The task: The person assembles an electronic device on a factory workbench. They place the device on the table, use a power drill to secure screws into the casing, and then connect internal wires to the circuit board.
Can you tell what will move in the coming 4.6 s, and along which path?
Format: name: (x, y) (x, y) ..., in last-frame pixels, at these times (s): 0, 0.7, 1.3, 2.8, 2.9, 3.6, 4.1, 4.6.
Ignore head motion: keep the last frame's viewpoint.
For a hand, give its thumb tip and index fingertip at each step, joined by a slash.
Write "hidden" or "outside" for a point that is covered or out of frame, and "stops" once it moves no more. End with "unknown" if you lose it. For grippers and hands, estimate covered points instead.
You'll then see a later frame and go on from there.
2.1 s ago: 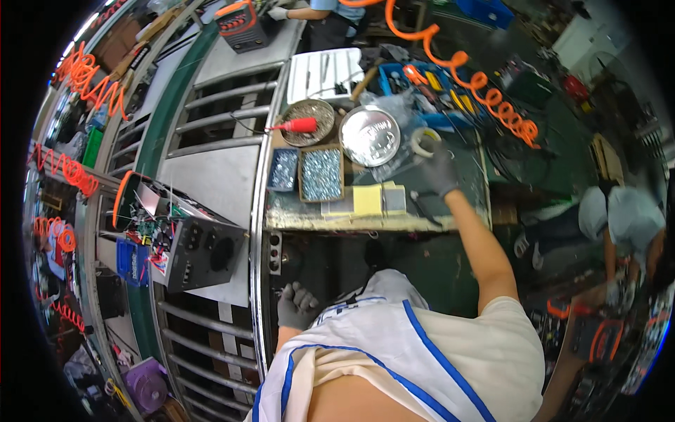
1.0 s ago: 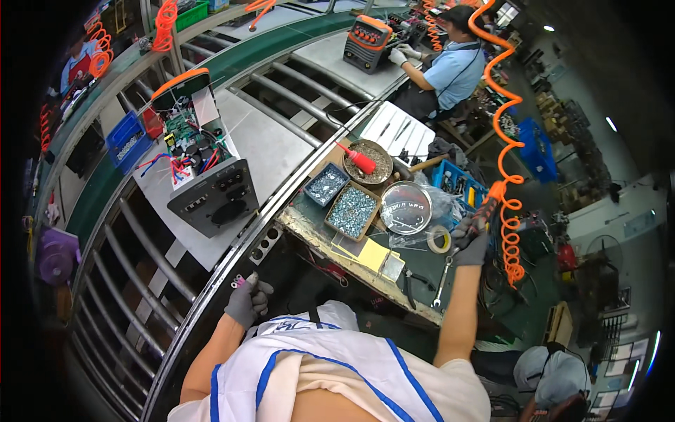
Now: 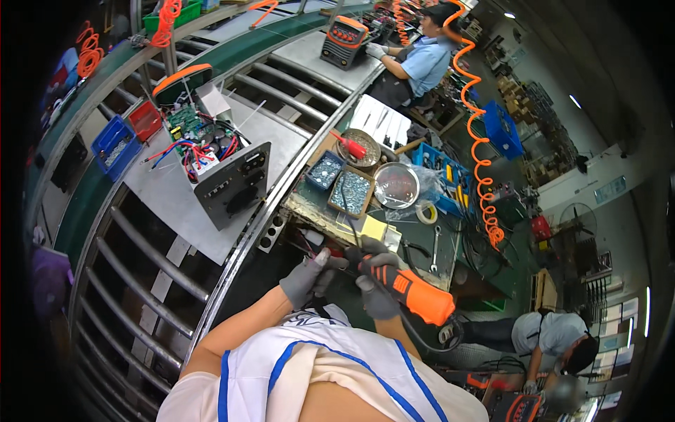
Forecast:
orange and black power drill: (403, 286) (373, 280) (331, 283) (347, 251) (344, 256) (318, 264) (310, 266) (292, 314)
black cable with pink ring terminals: (323, 260) (300, 233) (286, 234) (312, 277) (304, 278) (297, 298) (266, 290) (222, 236)
left hand: (328, 251)/(341, 269) (324, 228)/(328, 230) (312, 227)/(308, 236) (330, 279)/(326, 270) (326, 275)/(329, 272) (324, 307)/(319, 290) (283, 285)/(286, 287) (230, 222)/(242, 214)
right hand: (358, 278)/(375, 261) (391, 272)/(364, 262) (342, 306)/(356, 240) (350, 241)/(339, 242) (350, 245)/(336, 241) (326, 264)/(316, 251) (329, 274)/(313, 259) (328, 340)/(307, 288)

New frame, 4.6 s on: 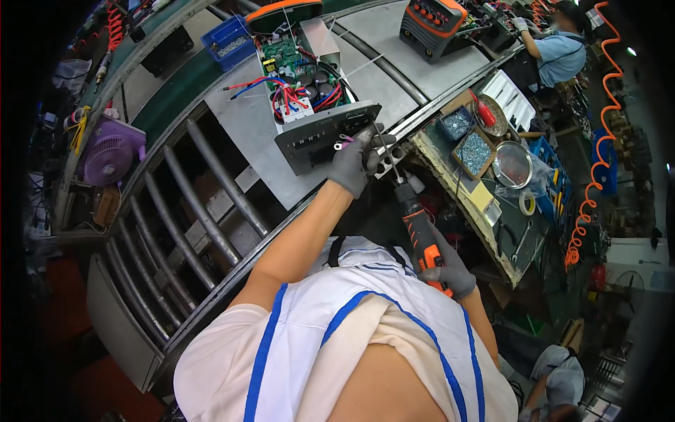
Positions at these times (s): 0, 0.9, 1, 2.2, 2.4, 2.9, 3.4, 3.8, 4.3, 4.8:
orange and black power drill: (421, 237) (412, 224) (414, 227) (430, 216) (430, 217) (429, 217) (434, 217) (430, 218) (439, 228) (436, 223)
black cable with pink ring terminals: (353, 142) (361, 142) (362, 140) (377, 126) (380, 127) (381, 127) (377, 132) (381, 132) (383, 134) (374, 137)
left hand: (368, 131)/(382, 129) (363, 123)/(376, 128) (363, 121)/(379, 126) (385, 110)/(396, 112) (388, 110)/(397, 112) (389, 109)/(396, 114) (377, 107)/(387, 112) (378, 102)/(390, 109) (385, 109)/(392, 116) (375, 112)/(387, 115)
right hand: (429, 279)/(423, 223) (413, 267)/(413, 216) (410, 267)/(417, 215) (435, 251)/(429, 202) (436, 249)/(430, 199) (435, 249)/(428, 201) (445, 244)/(430, 202) (427, 247)/(433, 195) (439, 260)/(440, 208) (445, 253)/(434, 205)

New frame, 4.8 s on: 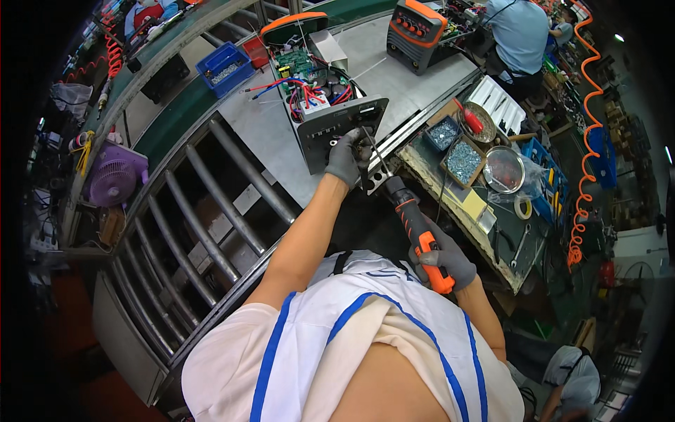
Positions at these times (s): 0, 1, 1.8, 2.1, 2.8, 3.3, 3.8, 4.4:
orange and black power drill: (418, 232) (407, 227) (421, 249) (419, 246) (420, 225) (419, 222) (411, 218) (419, 218)
black cable with pink ring terminals: (358, 154) (354, 147) (362, 141) (366, 143) (379, 139) stops
left hand: (357, 130)/(369, 131) (360, 142)/(367, 134) (360, 131)/(363, 132) (359, 133)/(363, 130) (369, 120)/(378, 121) (377, 115)/(379, 119) stops
right hand: (427, 261)/(416, 215) (403, 257)/(412, 205) (426, 284)/(424, 230) (423, 285)/(422, 231) (428, 254)/(419, 212) (422, 250)/(418, 205) (407, 256)/(414, 229) (422, 252)/(427, 234)

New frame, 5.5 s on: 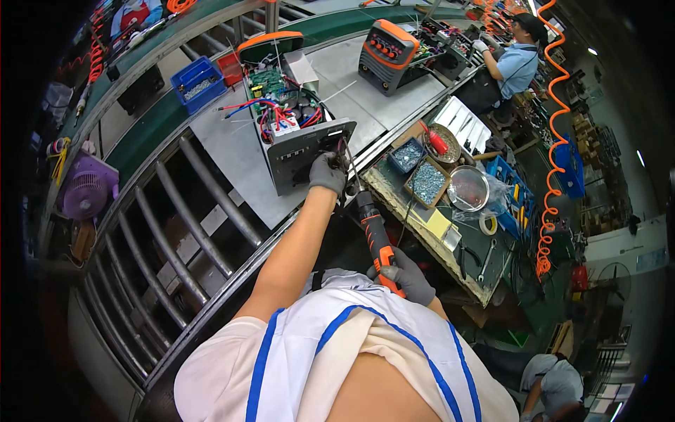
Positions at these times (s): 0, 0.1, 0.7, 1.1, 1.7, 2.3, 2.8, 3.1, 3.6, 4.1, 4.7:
orange and black power drill: (378, 241) (380, 241) (386, 238) (406, 228) (395, 234) (396, 253) (391, 269) (384, 271) (394, 267) (451, 255) (421, 248)
black cable with pink ring terminals: (341, 161) (343, 162) (334, 165) (341, 162) (343, 157) (342, 179) (347, 182) (345, 183) (372, 177) (345, 174) (345, 171)
left hand: (332, 154)/(332, 152) (333, 160)/(334, 159) (319, 161)/(318, 157) (337, 145)/(336, 145) (331, 146)/(337, 148) (338, 171)/(343, 168) (343, 163)/(355, 165) (347, 162)/(356, 166) (373, 161)/(382, 166) (401, 180)/(394, 184) (347, 168)/(347, 172)
right hand: (384, 270)/(379, 252) (384, 270)/(381, 246) (385, 268)/(394, 232) (416, 256)/(409, 231) (404, 258)/(397, 242) (401, 280)/(396, 250) (396, 300)/(394, 267) (383, 302)/(390, 266) (395, 298)/(392, 270) (453, 284)/(452, 259) (436, 281)/(424, 249)

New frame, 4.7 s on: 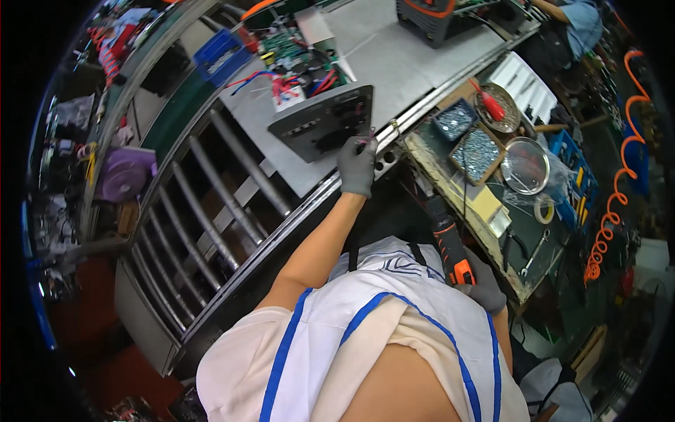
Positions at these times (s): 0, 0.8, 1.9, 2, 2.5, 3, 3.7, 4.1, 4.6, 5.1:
orange and black power drill: (450, 246) (417, 243) (405, 230) (400, 230) (416, 246) (415, 255) (414, 244) (424, 252) (431, 249) (427, 245)
black cable with pink ring terminals: (367, 146) (352, 147) (355, 139) (355, 146) (351, 151) (352, 150) (352, 139) (352, 131) stops
left hand: (376, 139)/(376, 144) (351, 132)/(347, 134) (354, 123)/(353, 120) (348, 130)/(346, 125) (341, 148)/(350, 148) (350, 141)/(359, 137) (341, 142)/(347, 143) (347, 142)/(354, 140) (358, 140)/(367, 139) (357, 136)/(370, 132)
right hand: (457, 290)/(456, 245) (422, 293)/(425, 243) (405, 271)/(410, 225) (400, 270)/(406, 225) (413, 288)/(417, 243) (416, 293)/(419, 252) (423, 286)/(425, 245) (432, 293)/(434, 245) (436, 289)/(441, 240) (439, 288)/(435, 243)

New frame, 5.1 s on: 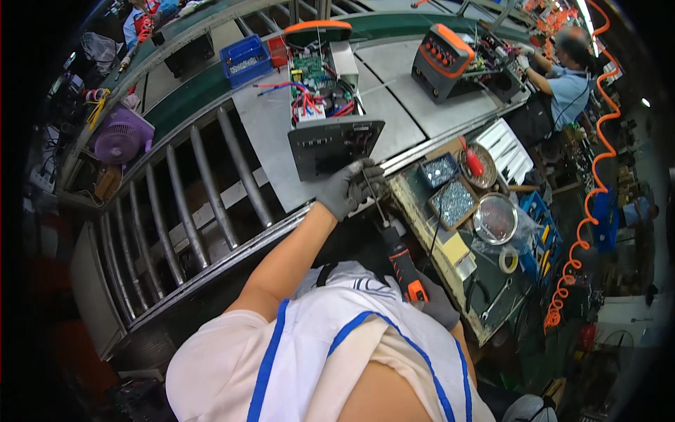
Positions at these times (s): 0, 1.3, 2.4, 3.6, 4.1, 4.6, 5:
orange and black power drill: (404, 269) (394, 255) (383, 246) (373, 244) (416, 276) (490, 270) (522, 265)
black cable with pink ring terminals: (356, 156) (361, 158) (359, 158) (363, 160) (348, 164) (344, 170) (342, 175)
left hand: (360, 163)/(372, 162) (354, 149)/(352, 150) (355, 149)/(353, 151) (360, 147)/(357, 151) (361, 143)/(361, 140) (375, 139)/(364, 136) (325, 199)/(321, 193)
right hand: (412, 308)/(410, 270) (398, 291)/(403, 253) (388, 288)/(397, 249) (379, 282)/(386, 248) (401, 303)/(408, 270) (533, 270)/(535, 264) (531, 248)/(538, 251)

